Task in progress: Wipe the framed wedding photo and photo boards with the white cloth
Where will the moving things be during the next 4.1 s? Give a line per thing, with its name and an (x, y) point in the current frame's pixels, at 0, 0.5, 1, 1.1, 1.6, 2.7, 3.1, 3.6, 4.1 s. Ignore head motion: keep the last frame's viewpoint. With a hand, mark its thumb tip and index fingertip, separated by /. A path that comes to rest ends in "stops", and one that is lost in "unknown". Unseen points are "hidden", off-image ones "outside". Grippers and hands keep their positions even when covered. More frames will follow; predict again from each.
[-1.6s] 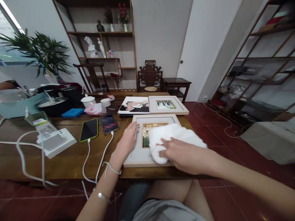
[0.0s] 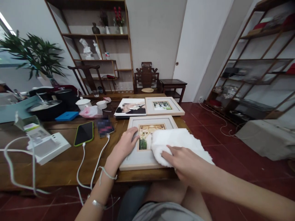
white folded cloth: (179, 145) (169, 117) (168, 151) (164, 142) (161, 126) (154, 138) (164, 141) (171, 141) (170, 93)
left hand: (139, 135)/(140, 130) (139, 135)/(140, 130) (140, 135)/(141, 130) (140, 135)/(142, 131) (137, 134)/(142, 131) (134, 132)/(135, 121) (133, 132)/(136, 122) (136, 133)/(139, 127) (140, 136)/(142, 130)
right hand: (180, 164)/(164, 159) (166, 125)/(159, 121) (165, 170)/(153, 165) (161, 157)/(151, 151) (158, 139)/(149, 136) (149, 153)/(138, 152) (158, 158)/(146, 156) (169, 158)/(159, 160) (170, 105)/(165, 96)

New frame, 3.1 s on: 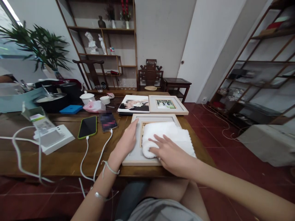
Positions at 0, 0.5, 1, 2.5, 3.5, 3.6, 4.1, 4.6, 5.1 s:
white folded cloth: (167, 139) (174, 140) (176, 91) (180, 118) (173, 124) (169, 116) (177, 146) (162, 118) (173, 145)
left hand: (135, 129)/(139, 119) (139, 130)/(142, 124) (143, 133)/(144, 127) (143, 132)/(144, 130) (143, 132)/(144, 129) stops
right hand: (160, 156)/(149, 153) (171, 156)/(161, 158) (175, 104)/(170, 94) (183, 127)/(173, 121) (167, 131)/(161, 128) (164, 124)/(159, 122) (171, 161)/(164, 162) (158, 128)/(151, 125) (167, 161)/(159, 162)

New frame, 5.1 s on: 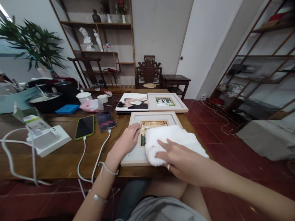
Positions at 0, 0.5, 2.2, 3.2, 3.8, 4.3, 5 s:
white folded cloth: (173, 144) (158, 117) (188, 119) (177, 118) (182, 143) (174, 114) (175, 122)
left hand: (139, 130)/(143, 127) (140, 128)/(138, 115) (142, 132)/(143, 126) stops
right hand: (166, 161)/(159, 161) (151, 128)/(143, 124) (203, 90)/(193, 93) (177, 128)/(167, 123) (174, 160)/(164, 153) (173, 125)/(165, 121) (169, 131)/(160, 124)

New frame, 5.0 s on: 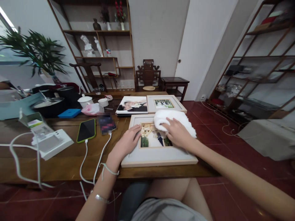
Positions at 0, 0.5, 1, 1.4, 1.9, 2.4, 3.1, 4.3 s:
white folded cloth: (173, 123) (177, 137) (165, 120) (163, 134) (164, 129) (154, 121) (152, 128) (173, 142)
left hand: (142, 133)/(144, 128) (142, 133)/(144, 127) (142, 133)/(144, 128) (139, 132)/(142, 127) (138, 132)/(143, 129) (134, 130)/(139, 128) (136, 133)/(139, 120) (133, 132)/(134, 123)
right hand: (168, 132)/(160, 126) (169, 151)/(159, 147) (161, 130)/(152, 124) (157, 145)/(148, 143) (160, 141)/(149, 135) (149, 133)/(139, 130) (148, 140)/(139, 138) (183, 154)/(173, 161)

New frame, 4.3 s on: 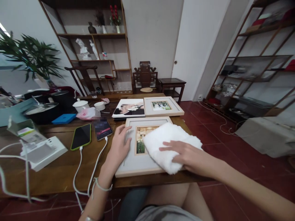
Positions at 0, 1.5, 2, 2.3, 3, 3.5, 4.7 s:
white folded cloth: (171, 146) (178, 150) (178, 150) (178, 150) (178, 150) (177, 154) (179, 152)
framed wedding photo with golden backdrop: (152, 141) (160, 90) (162, 102) stops
right hand: (181, 159)/(171, 167) (185, 91)/(180, 96) (179, 105)/(179, 107) (180, 106)/(181, 108) (197, 136)/(197, 134) (206, 148)/(211, 156) (198, 144)/(204, 133)

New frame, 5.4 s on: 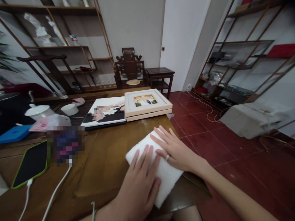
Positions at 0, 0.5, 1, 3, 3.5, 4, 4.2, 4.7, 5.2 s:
white folded cloth: (156, 165) (160, 153) (164, 138) (184, 133) (193, 132) (195, 126) (188, 126) (166, 133) (167, 130)
white wedding portrait photo board: (106, 112) (106, 112) (106, 112) hidden (116, 181) (132, 160) (139, 158) (135, 169) (135, 169)
left hand: (159, 180)/(162, 155) (157, 182)/(153, 150) (145, 151)/(157, 137) unknown
right hand: (159, 153)/(152, 137) (168, 140)/(169, 128) (174, 130)/(172, 119) (183, 129)/(185, 129) (199, 123)/(196, 115) (202, 115)/(198, 110) (195, 116)/(185, 116) (178, 121)/(173, 116) (180, 121)/(174, 116)

